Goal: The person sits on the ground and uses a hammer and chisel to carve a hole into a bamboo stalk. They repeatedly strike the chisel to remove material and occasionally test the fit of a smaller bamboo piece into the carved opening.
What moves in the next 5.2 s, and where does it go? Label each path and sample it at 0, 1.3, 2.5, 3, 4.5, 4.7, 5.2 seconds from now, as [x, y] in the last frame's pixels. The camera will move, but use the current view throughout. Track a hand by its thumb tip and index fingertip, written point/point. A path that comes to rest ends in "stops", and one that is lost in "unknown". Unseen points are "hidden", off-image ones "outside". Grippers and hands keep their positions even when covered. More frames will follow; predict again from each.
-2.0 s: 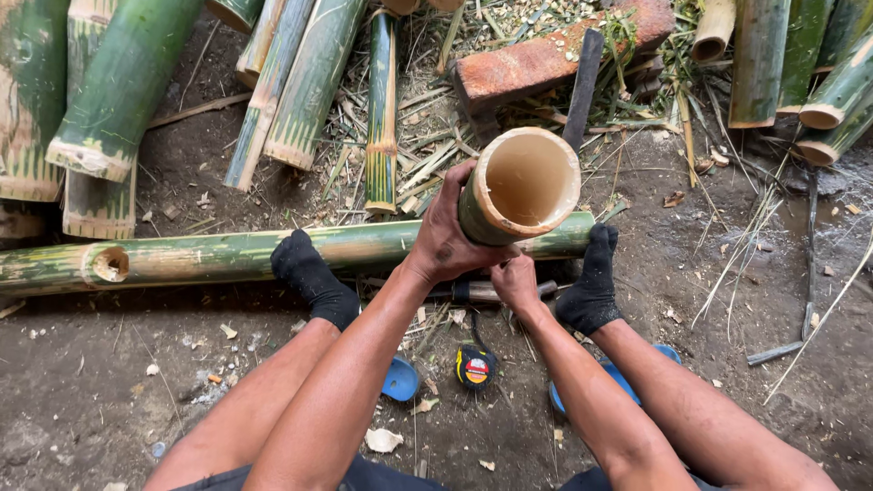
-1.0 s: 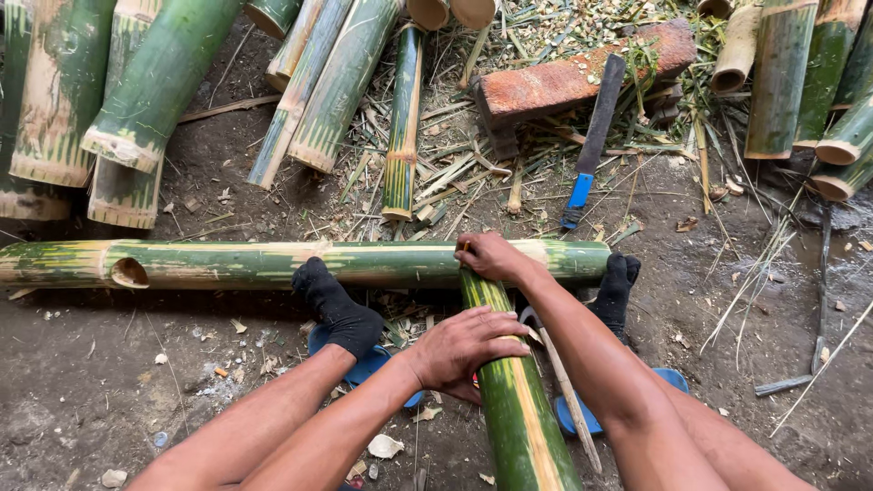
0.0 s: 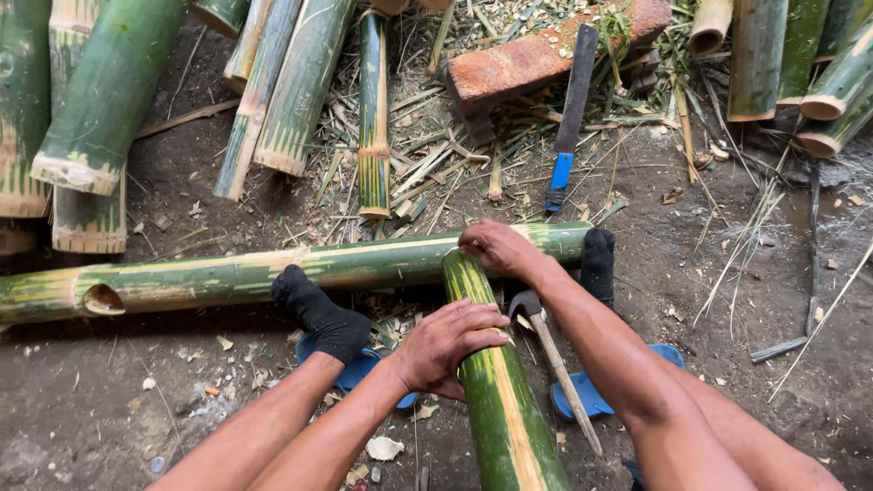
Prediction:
short green bamboo tube with a pale stripe: [499, 382] [612, 242] [445, 131] stops
claw hammer with wooden handle: [552, 357] [552, 357] [552, 357] hidden [555, 381] [552, 375] [552, 323]
chisel with wooden handle: hidden hidden hidden hidden [503, 187] [492, 271] [476, 314]
left hand: [479, 401]/[501, 337] [582, 294]/[574, 223] [447, 263]/[446, 236] [445, 321]/[457, 307] [502, 217]/[508, 170] [495, 289]/[511, 253] [483, 340]/[499, 329]
right hand: [463, 254]/[464, 249] [509, 323]/[529, 281] [479, 294]/[490, 287] [491, 324]/[498, 301] [538, 359]/[553, 349] [536, 355]/[542, 348] [548, 335]/[563, 328]

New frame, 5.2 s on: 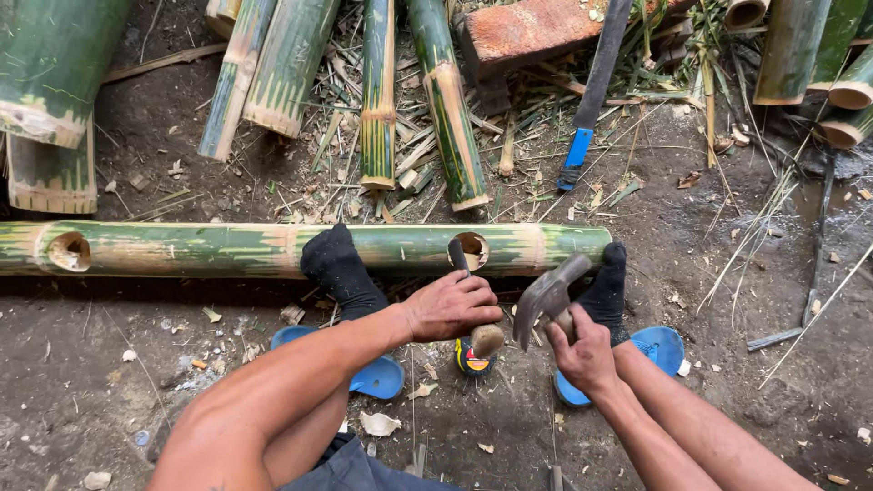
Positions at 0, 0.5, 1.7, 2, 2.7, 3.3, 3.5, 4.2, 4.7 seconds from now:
claw hammer with wooden handle: [562, 325] [534, 348] [511, 370] [509, 372] [506, 340] [509, 312] [496, 351] [507, 346] [482, 357]
chisel with wooden handle: [473, 300] [469, 286] [459, 287] [452, 295] [453, 276] [449, 258] [468, 287] [445, 269] [452, 268]
left hand: [479, 326]/[496, 317] [480, 314]/[496, 297] [463, 324]/[481, 303] [454, 329]/[478, 314] [452, 315]/[468, 290] [451, 291]/[462, 256] [463, 311]/[475, 288] [433, 299]/[461, 280] [446, 291]/[465, 270]
right hand: [546, 324]/[560, 316] [519, 359]/[538, 346] [486, 382]/[512, 363] [482, 384]/[507, 362] [471, 369]/[509, 357] [465, 334]/[498, 327] [464, 352]/[494, 339] [467, 359]/[501, 349] [454, 347]/[492, 331]

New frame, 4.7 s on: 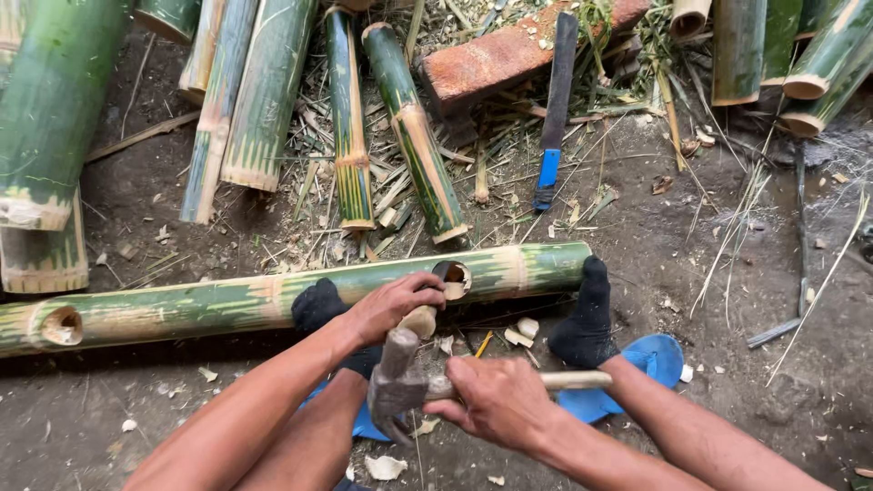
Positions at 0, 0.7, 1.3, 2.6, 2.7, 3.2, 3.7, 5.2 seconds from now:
claw hammer with wooden handle: [464, 387] [503, 381] [527, 402] [513, 402] [505, 416] [537, 365] [551, 375] [559, 367]
chisel with wooden handle: [427, 300] [441, 284] [451, 325] [462, 310] [466, 320] [471, 311] [478, 298] [480, 290]
left hand: [424, 324]/[440, 301] [453, 298]/[457, 272] [445, 348]/[462, 348] [452, 333]/[477, 322] [455, 332]/[478, 320] [475, 330]/[491, 310] [488, 334]/[506, 311] [501, 321]/[509, 303]
right hand: [432, 382]/[469, 360] [470, 383]/[498, 370] [497, 416]/[529, 402] [481, 420]/[514, 392] [481, 424]/[513, 393] [511, 350]/[537, 345] [527, 379]/[550, 367] [540, 379]/[562, 363]

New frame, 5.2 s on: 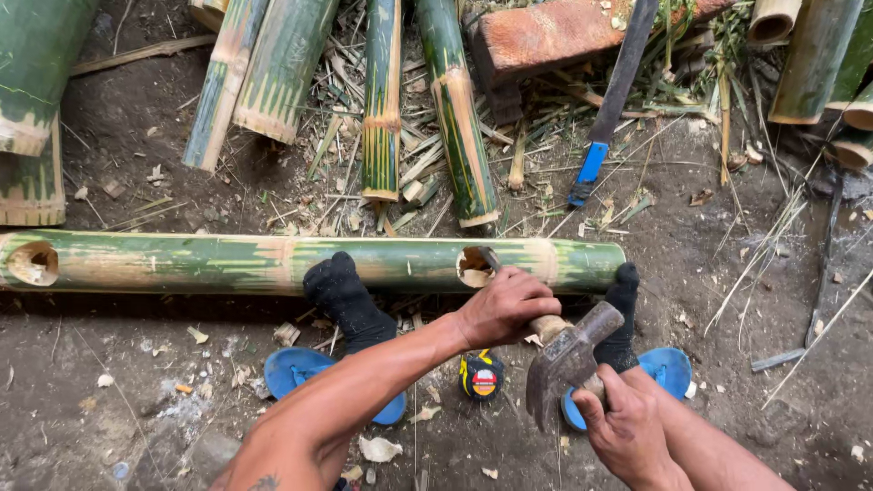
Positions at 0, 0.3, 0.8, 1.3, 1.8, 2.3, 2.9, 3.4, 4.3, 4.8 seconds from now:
claw hammer with wooden handle: [593, 389] [593, 399] [579, 375] [606, 406] [570, 308] [562, 377] [542, 404] [519, 368] [518, 291] [542, 264]
chisel with wooden handle: [522, 299] [520, 305] [521, 297] [525, 297] [503, 272] [468, 303] [459, 303] [443, 293] [443, 242] [470, 235]
left hand: [539, 333]/[555, 319] [533, 330]/[550, 316] [535, 331]/[547, 309] [534, 324]/[545, 293] [507, 293]/[528, 274] [465, 316]/[486, 305] [456, 313]/[476, 302] [448, 312]/[466, 293] [463, 261]/[476, 246] [485, 256]/[499, 231]
right hand: [574, 400]/[594, 384] [573, 405]/[595, 384] [559, 392]/[580, 378] [569, 380]/[580, 357] [557, 313]/[566, 314] [537, 378]/[560, 376] [510, 414]/[541, 401] [469, 381]/[505, 370] [482, 298]/[514, 288] [529, 266]/[552, 268]

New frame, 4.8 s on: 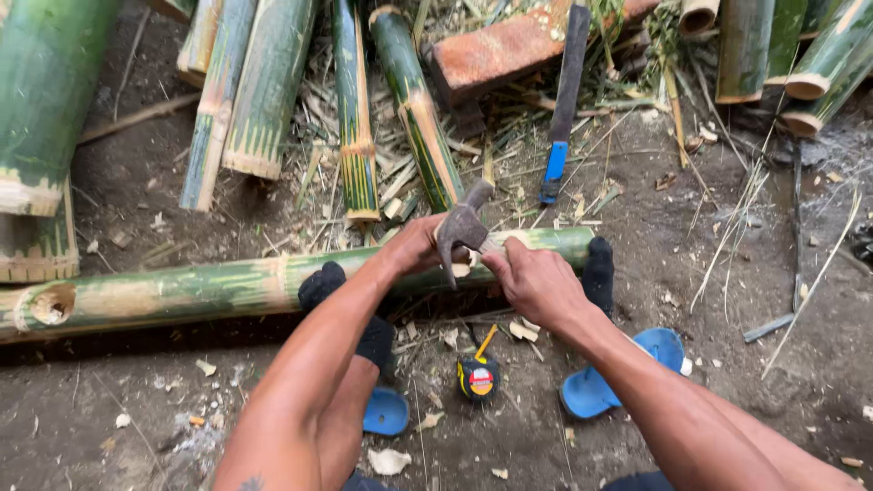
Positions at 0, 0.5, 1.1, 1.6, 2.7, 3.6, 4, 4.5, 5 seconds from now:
claw hammer with wooden handle: [502, 254] [510, 219] [530, 259] [556, 270] [550, 284] [540, 271] [490, 264] [479, 251] [479, 256]
chisel with wooden handle: [441, 239] [444, 225] [439, 254] [445, 234] [408, 194] [435, 239] [422, 252] [422, 250] [429, 255]
left hand: [458, 256]/[467, 232] [461, 248]/[469, 229] [448, 275]/[456, 249] [460, 249]/[460, 219] [430, 192]/[398, 162] [459, 238]/[435, 207] [452, 246]/[436, 222] [446, 250]/[436, 239] [446, 258]/[438, 246]
right hand: [490, 257]/[513, 257] [498, 219]/[515, 228] [521, 253]/[534, 269] [548, 271]/[561, 291] [517, 255]/[532, 254] [518, 262]/[533, 254] [472, 264]/[498, 252] [462, 264]/[488, 248] [463, 275]/[487, 260]

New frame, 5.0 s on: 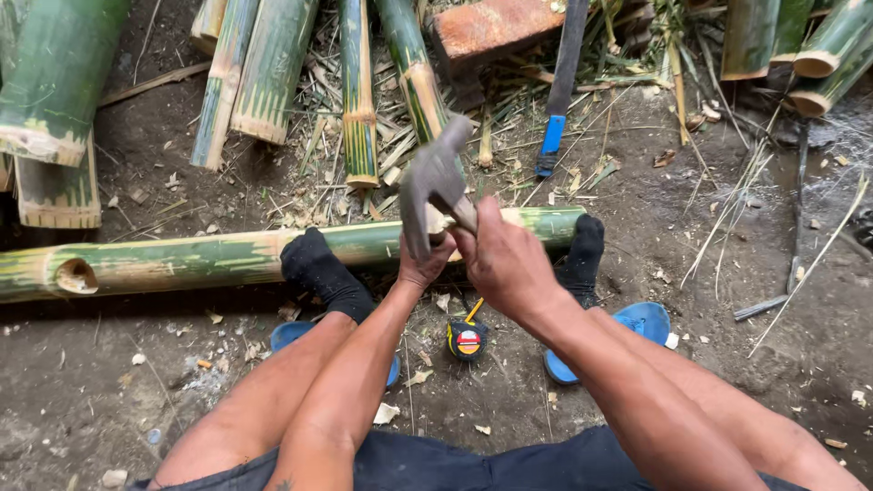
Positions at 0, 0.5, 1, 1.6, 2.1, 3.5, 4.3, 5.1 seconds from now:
claw hammer with wooden handle: [475, 222] [500, 233] [468, 244] [461, 234] [460, 236] [465, 248] [559, 246] [549, 231]
chisel with wooden handle: [434, 229] [431, 222] [410, 232] [403, 237] [408, 238] [432, 264] [445, 210] [444, 232]
left hand: [449, 233]/[442, 221] [461, 222]/[438, 202] [442, 232]/[422, 218] [433, 230]/[416, 222] [439, 235]/[418, 224] [456, 255]/[438, 246] [468, 204]/[452, 183] [471, 217]/[466, 211]
right hand: [458, 239]/[482, 228] [484, 242]/[509, 241] [440, 250]/[469, 238] [443, 245]/[471, 233] [447, 251]/[476, 240] [452, 264]/[479, 247] [543, 251]/[557, 249] [530, 236]/[552, 231]

